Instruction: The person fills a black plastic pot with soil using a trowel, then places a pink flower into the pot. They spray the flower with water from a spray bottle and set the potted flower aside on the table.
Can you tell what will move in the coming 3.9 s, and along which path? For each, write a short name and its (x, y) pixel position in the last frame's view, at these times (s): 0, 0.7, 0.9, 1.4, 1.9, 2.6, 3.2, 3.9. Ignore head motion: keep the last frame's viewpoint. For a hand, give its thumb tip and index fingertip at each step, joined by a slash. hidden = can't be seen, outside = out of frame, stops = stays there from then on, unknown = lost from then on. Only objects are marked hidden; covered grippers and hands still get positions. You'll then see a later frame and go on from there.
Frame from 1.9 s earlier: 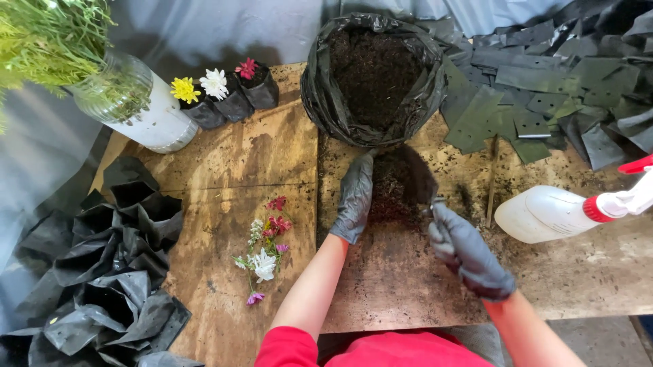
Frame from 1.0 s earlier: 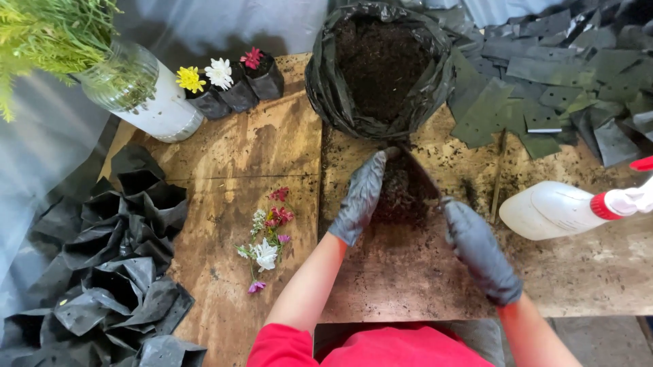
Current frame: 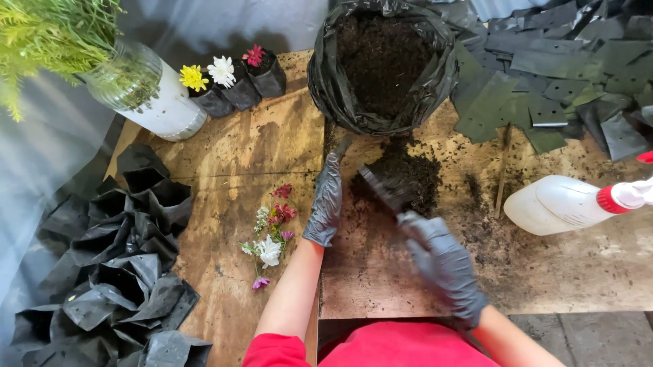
garden trowel: (396, 206) (442, 199) (473, 207) (447, 200) (472, 213) (432, 191) (444, 252) (452, 194)
left hand: (345, 163)/(353, 144) (365, 168)/(363, 152) (355, 160)/(367, 145) (393, 136)/(398, 135) (402, 159)/(419, 152) (371, 161)/(374, 146) (376, 148)/(401, 148) (373, 129)/(382, 132)
right hand: (408, 243)/(406, 218) (460, 213)/(454, 214) (489, 224)/(474, 232) (468, 225)/(455, 235) (487, 236)/(472, 245) (438, 213)/(432, 215) (484, 257)/(454, 240) (473, 206)/(461, 213)

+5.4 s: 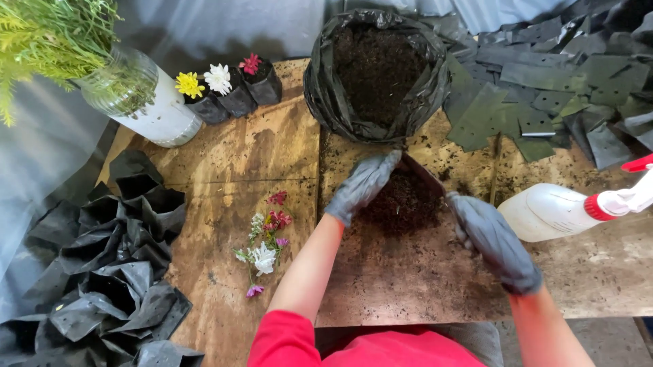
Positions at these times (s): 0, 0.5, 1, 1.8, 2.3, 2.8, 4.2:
garden trowel: (437, 188) (443, 220) (413, 205) (415, 232) (461, 215) (434, 205) (406, 268)
left hand: (379, 169)/(383, 152) (370, 177)/(378, 166) (355, 168)/(366, 153) (386, 158)/(395, 165) (336, 164)/(360, 147) (366, 167)/(377, 149) (371, 156)/(396, 152)
right hand: (453, 200)/(448, 223) (454, 238)/(440, 249) (418, 232)/(421, 229) (452, 240)/(438, 226) (472, 239)/(456, 247) (437, 226)/(430, 249) (435, 286)/(431, 269)

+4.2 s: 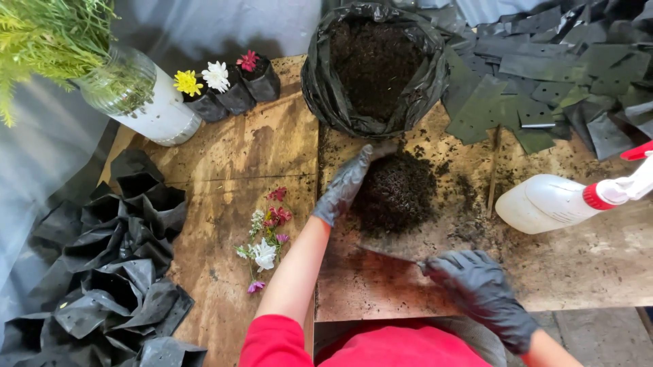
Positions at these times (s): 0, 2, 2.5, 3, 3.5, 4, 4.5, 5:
garden trowel: (406, 261) (492, 227) (426, 190) (404, 259) (407, 201) (417, 195) (443, 198) (433, 211)
left hand: (369, 148)/(394, 145) (434, 168)/(438, 172) (390, 156)/(405, 148) (327, 155)/(345, 141) (330, 158)/(348, 147) (351, 162)/(356, 147) (351, 170)/(368, 152) (351, 156)/(369, 140)
right hand: (436, 279)/(431, 262) (495, 247)/(485, 258) (438, 211)/(430, 214) (436, 278)/(425, 258) (428, 228)/(428, 206) (440, 228)/(439, 204) (455, 219)/(445, 230) (459, 250)/(451, 229)

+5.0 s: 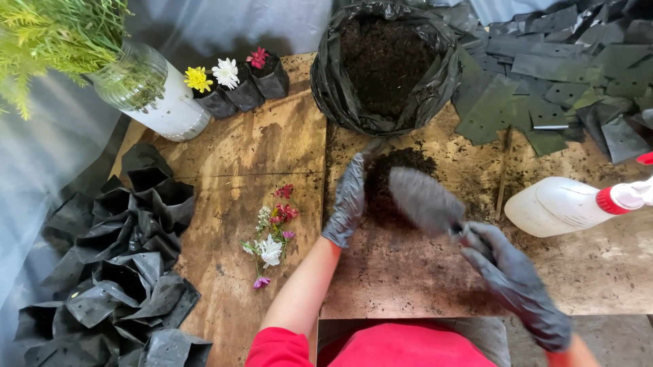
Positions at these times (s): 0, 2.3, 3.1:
garden trowel: (441, 212) (447, 179) (447, 179)
black plastic bag pot: (128, 277) (84, 301) (375, 201)
left hand: (359, 155)/(377, 139) (132, 275)/(125, 273) (387, 230)/(388, 221)

